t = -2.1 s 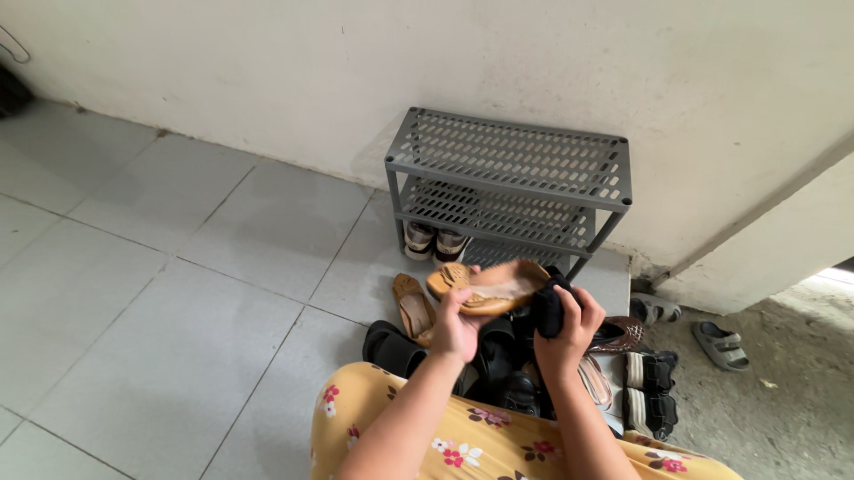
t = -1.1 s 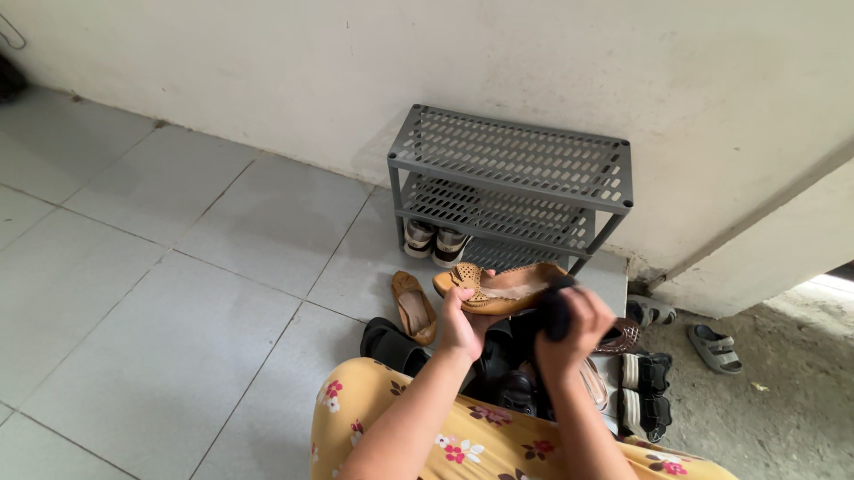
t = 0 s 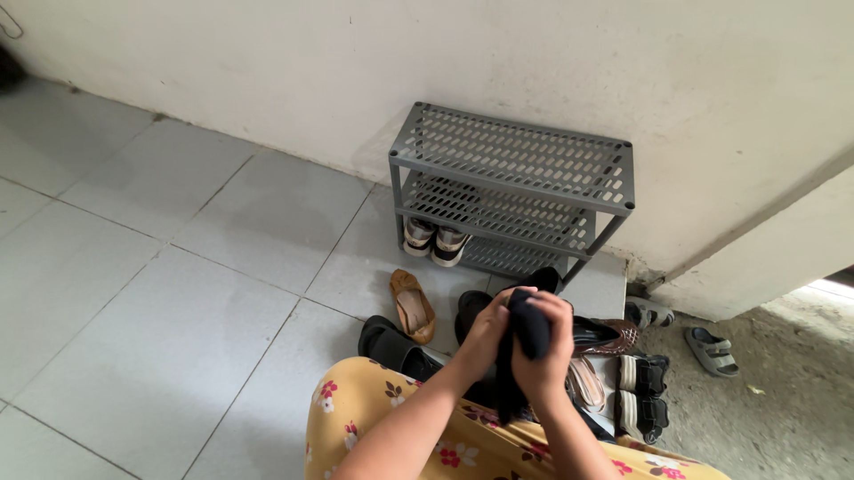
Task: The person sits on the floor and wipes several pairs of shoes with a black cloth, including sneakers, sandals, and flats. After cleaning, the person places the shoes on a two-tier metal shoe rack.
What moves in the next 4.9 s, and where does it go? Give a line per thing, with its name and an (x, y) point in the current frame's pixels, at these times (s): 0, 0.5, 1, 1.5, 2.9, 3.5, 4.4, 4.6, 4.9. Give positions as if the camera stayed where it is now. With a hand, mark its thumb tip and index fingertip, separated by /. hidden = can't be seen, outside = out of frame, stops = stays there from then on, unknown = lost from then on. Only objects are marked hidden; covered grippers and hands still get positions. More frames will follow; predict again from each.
tan flat shoe: hidden (485, 304) (475, 286) (464, 276) (516, 333) (476, 283) (524, 337) (499, 381) (520, 339)
black cloth: (523, 336) (590, 319) (564, 309) (533, 317) (570, 301) (527, 318) (563, 315) (515, 331) (560, 316)
left hand: (505, 309)/(529, 293) (437, 274)/(457, 255) (425, 269)/(451, 254) (475, 288)/(502, 290) (527, 319)/(527, 305) (461, 270)/(465, 259) (535, 347)/(541, 307) (525, 325)/(532, 303) (532, 344)/(539, 305)
right hand: (516, 328)/(534, 303) (608, 290)/(619, 284) (565, 298)/(579, 289) (534, 324)/(540, 295) (552, 301)/(574, 280) (506, 332)/(517, 308) (546, 314)/(563, 285) (509, 331)/(513, 303) (545, 316)/(559, 286)

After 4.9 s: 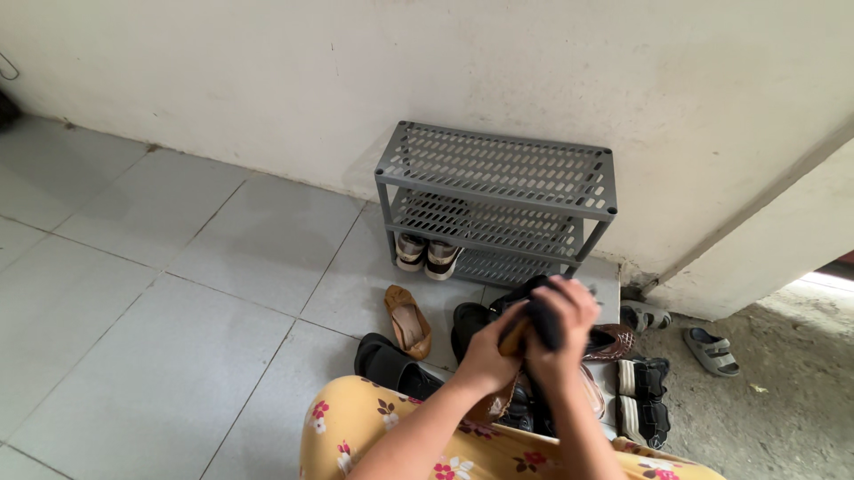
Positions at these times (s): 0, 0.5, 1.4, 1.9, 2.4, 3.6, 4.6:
tan flat shoe: (508, 347) (506, 358) (432, 288) (469, 299) (492, 310) (462, 294) (516, 359)
black cloth: (543, 321) (561, 321) (518, 336) (526, 330) (551, 317) (531, 319) (561, 318)
left hand: (521, 351)/(526, 311) (512, 351)/(524, 315) (403, 269)/(407, 257) (454, 292)/(452, 277) (480, 312)/(480, 293) (457, 284)/(489, 286) (525, 329)/(531, 318)
right hand: (530, 322)/(540, 292) (570, 302)/(571, 279) (516, 317)/(513, 308) (514, 326)/(530, 305) (539, 322)/(562, 305) (529, 332)/(552, 310) (548, 327)/(566, 300)

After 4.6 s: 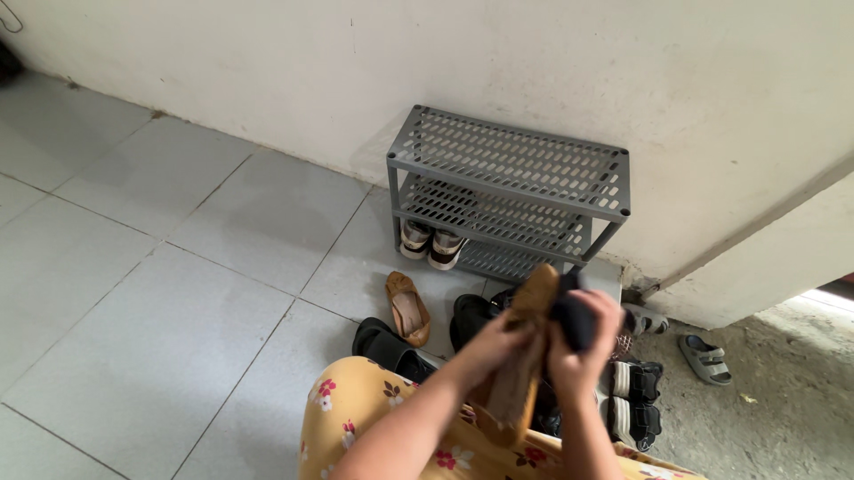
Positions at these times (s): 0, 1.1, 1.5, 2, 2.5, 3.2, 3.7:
tan flat shoe: (519, 355) (482, 287) (496, 344) (470, 285) (488, 304) (523, 349) (444, 284)
black cloth: (571, 317) (482, 342) (521, 323) (527, 321) (554, 325) (599, 323) (499, 339)
left hand: (530, 326)/(536, 316) (488, 293)/(483, 280) (509, 311)/(510, 298) (468, 276)/(458, 260) (489, 304)/(484, 270) (527, 347)/(541, 318) (438, 275)/(437, 260)
right hand: (557, 325)/(578, 299) (478, 357)/(477, 325) (508, 332)/(514, 309) (510, 323)/(530, 301) (537, 314)/(564, 300) (601, 301)/(623, 298) (503, 325)/(509, 304)

